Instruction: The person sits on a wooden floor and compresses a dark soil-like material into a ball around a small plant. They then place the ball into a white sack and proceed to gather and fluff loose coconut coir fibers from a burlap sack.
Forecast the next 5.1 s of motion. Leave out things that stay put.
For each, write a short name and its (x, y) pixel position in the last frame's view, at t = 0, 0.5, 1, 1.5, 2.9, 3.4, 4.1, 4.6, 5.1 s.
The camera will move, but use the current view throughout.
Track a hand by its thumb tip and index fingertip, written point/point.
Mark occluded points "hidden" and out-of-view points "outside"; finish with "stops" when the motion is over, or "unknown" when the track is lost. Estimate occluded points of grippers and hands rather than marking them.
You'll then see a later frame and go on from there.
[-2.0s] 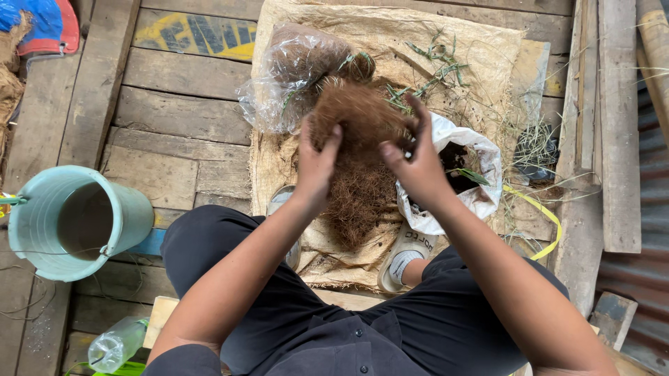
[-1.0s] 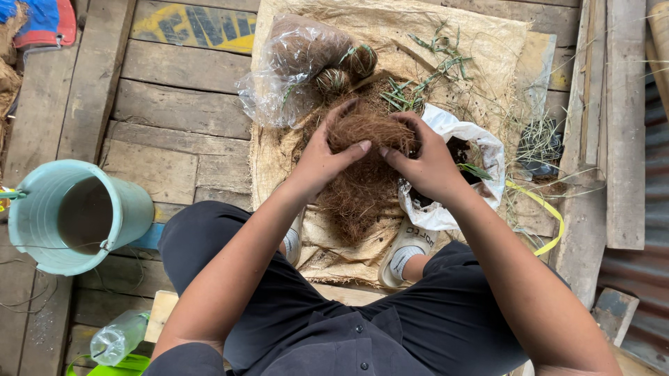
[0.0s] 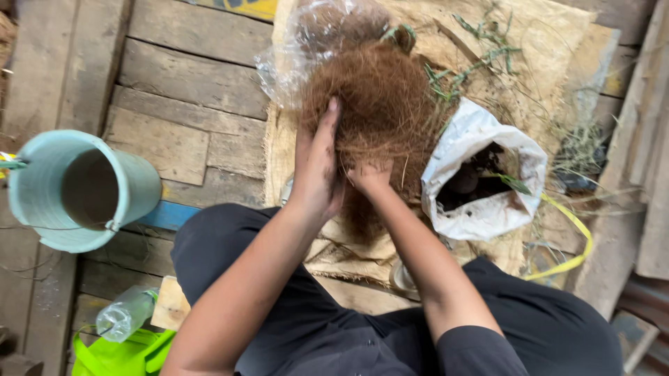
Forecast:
bundle of brown coconut coir: (366, 94) (352, 94) (345, 81) (352, 84) (347, 90) (341, 93) (308, 114) (304, 83) (329, 73)
loose heap of coconut coir fibers: (368, 204) (366, 195) (365, 186) (375, 184) (373, 191) (383, 177) (373, 128) (393, 116) (413, 112)
left hand: (330, 105)/(315, 94) (316, 102)/(327, 97) (308, 92)/(302, 89) (320, 91)/(290, 102) (319, 93)/(292, 94) (313, 97)/(282, 92) (265, 126)/(290, 114) (264, 117)/(279, 99) (293, 84)/(268, 96)
right hand: (344, 167)/(353, 138) (352, 156)/(354, 142) (376, 153)/(387, 140) (411, 169)/(414, 164) (394, 173)/(403, 165) (421, 138)/(424, 130) (372, 106)/(391, 97) (415, 82)/(431, 76) (466, 81)/(487, 84)

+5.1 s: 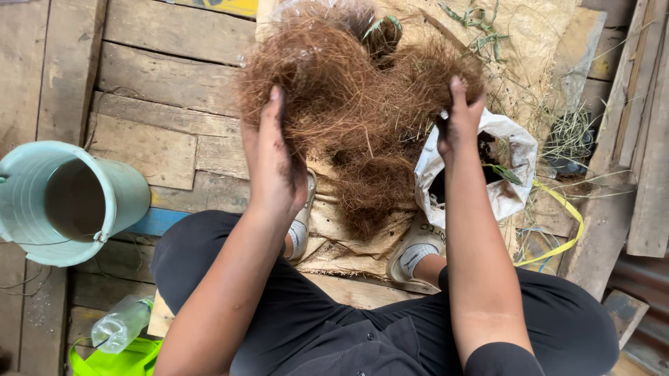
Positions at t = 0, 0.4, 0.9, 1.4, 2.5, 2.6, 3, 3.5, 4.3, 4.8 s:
bundle of brown coconut coir: (311, 84) (323, 86) (325, 86) (319, 80) (310, 82) (301, 78) (317, 91) (328, 96) (338, 99) (343, 98)
loose heap of coconut coir fibers: (402, 115) (372, 174) (368, 185) (379, 160) (394, 153) (392, 146) (403, 143) (372, 191) (369, 181) (370, 177)
left hand: (273, 100)/(251, 110) (296, 104)/(264, 99) (299, 101)/(271, 92) (292, 92)/(268, 85) (297, 105)/(261, 79) (282, 102)/(243, 88) (283, 103)/(276, 83) (298, 103)/(289, 79) (308, 103)/(304, 83) (314, 103)/(306, 85)
right hand: (454, 81)/(476, 82) (390, 154)/(413, 137) (376, 192)/(391, 168) (417, 143)/(419, 122) (453, 135)/(460, 110) (462, 128)/(477, 102) (470, 131)/(484, 95) (394, 186)/(402, 170) (393, 165)/(404, 138) (403, 151)/(421, 116)

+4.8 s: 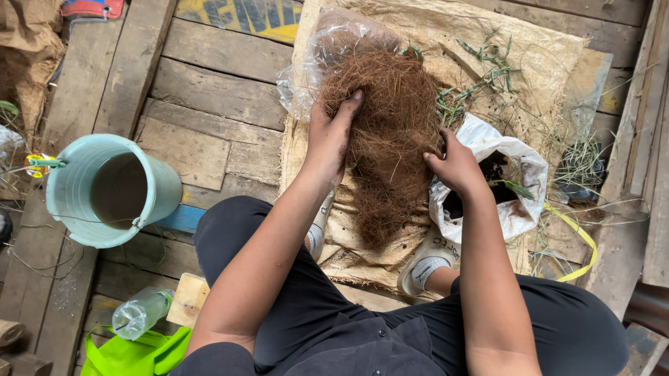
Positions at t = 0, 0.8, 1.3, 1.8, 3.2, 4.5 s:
bundle of brown coconut coir: (379, 96) (377, 95) (377, 96) (386, 98) (392, 175) (436, 163)
loose heap of coconut coir fibers: (389, 178) (393, 173) (386, 187) (383, 185) (399, 224) (399, 224)
left hand: (356, 96)/(347, 84) (351, 95)/(344, 80) (355, 96)/(346, 81) (370, 96)/(349, 79) (372, 168)/(360, 174) (394, 185)/(408, 150)
right hand: (422, 154)/(441, 125) (435, 148)/(437, 127) (408, 186)/(428, 172) (410, 187)/(423, 175) (475, 183)/(476, 161) (469, 174)/(516, 140)

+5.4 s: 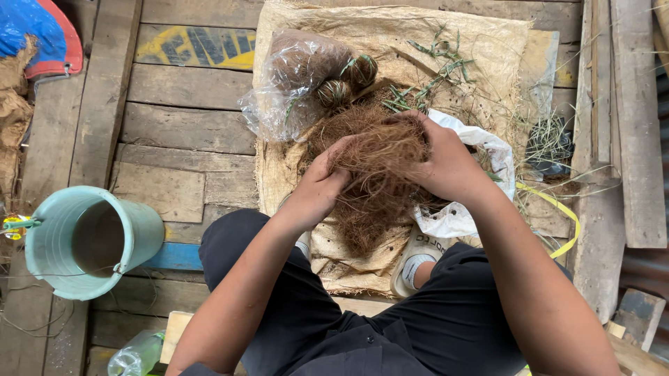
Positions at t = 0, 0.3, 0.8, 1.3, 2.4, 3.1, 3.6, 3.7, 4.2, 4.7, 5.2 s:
bundle of brown coconut coir: (378, 155) (382, 149) (368, 152) (373, 165) (383, 137) (363, 163) (365, 150) (365, 147) (364, 155) (361, 152) (349, 183)
left hand: (345, 175)/(359, 137) (366, 190)/(356, 122) (351, 169)/(360, 137) (361, 187)/(369, 141) (339, 200)/(310, 103) (361, 180)/(354, 118) (332, 170)/(346, 132) (343, 172)/(343, 123) (332, 174)/(346, 134) (339, 180)/(335, 124) (325, 182)/(334, 166)
right hand: (386, 167)/(394, 123) (403, 156)/(404, 116) (383, 179)/(390, 115) (395, 169)/(379, 135) (418, 139)/(437, 98) (385, 174)/(373, 146) (382, 156)/(379, 126) (393, 154)/(388, 128) (374, 171)/(373, 128) (382, 163)/(378, 133) (353, 224)/(356, 158)

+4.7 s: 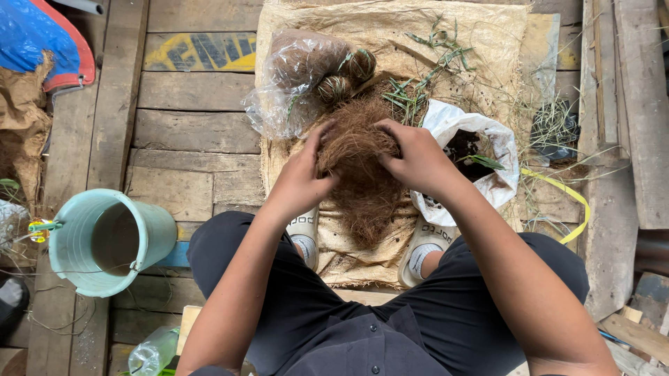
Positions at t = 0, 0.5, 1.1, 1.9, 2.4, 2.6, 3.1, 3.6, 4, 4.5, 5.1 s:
bundle of brown coconut coir: (355, 146) (348, 179) (347, 170) (341, 168) (344, 143) (354, 134) (349, 151) (331, 118) (344, 127) (347, 137) (353, 168)
left hand: (335, 175)/(328, 122) (325, 179)/(332, 163) (324, 179)/(335, 150) (327, 176)/(334, 137) (337, 164)/(320, 125) (335, 164)/(332, 136) (353, 177)/(322, 107) (307, 141)/(291, 106) (330, 151)/(273, 105) (334, 152)/(320, 115) (336, 172)/(343, 140)
right hand: (376, 156)/(371, 127) (353, 218)/(353, 154) (355, 175)/(349, 153) (353, 175)/(339, 154) (364, 153)/(361, 124) (362, 150)/(373, 100) (367, 161)/(365, 132) (403, 127)/(426, 66) (362, 138)/(370, 115) (358, 142)/(366, 118) (367, 172)/(351, 124)

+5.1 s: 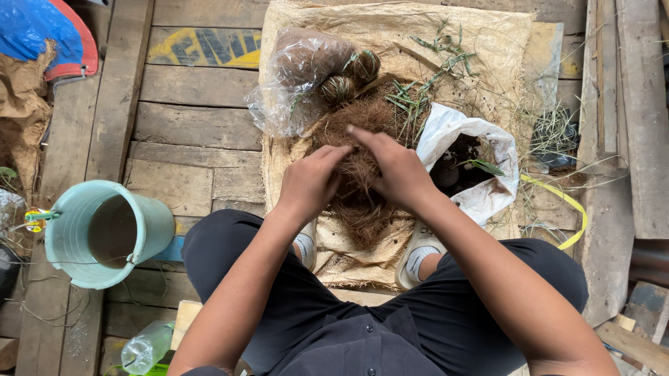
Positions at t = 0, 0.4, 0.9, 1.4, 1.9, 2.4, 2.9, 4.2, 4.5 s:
bundle of brown coconut coir: (358, 169) (370, 137) (341, 142) (352, 151) (332, 129) (351, 139) (353, 148) (376, 129) (352, 159)
left hand: (340, 172)/(349, 140) (346, 168)/(295, 107) (326, 157)/(323, 132) (338, 169)/(336, 149) (313, 147)/(301, 138) (336, 165)/(328, 144) (337, 169)/(338, 140) (313, 158)/(306, 109) (287, 133)/(334, 123)
right hand: (371, 174)/(357, 124) (382, 133)/(387, 119) (344, 181)/(366, 119) (370, 153)/(371, 129) (388, 138)/(398, 92) (362, 149)/(392, 98) (376, 145)/(378, 121) (396, 128)/(409, 106) (362, 157)/(373, 144)

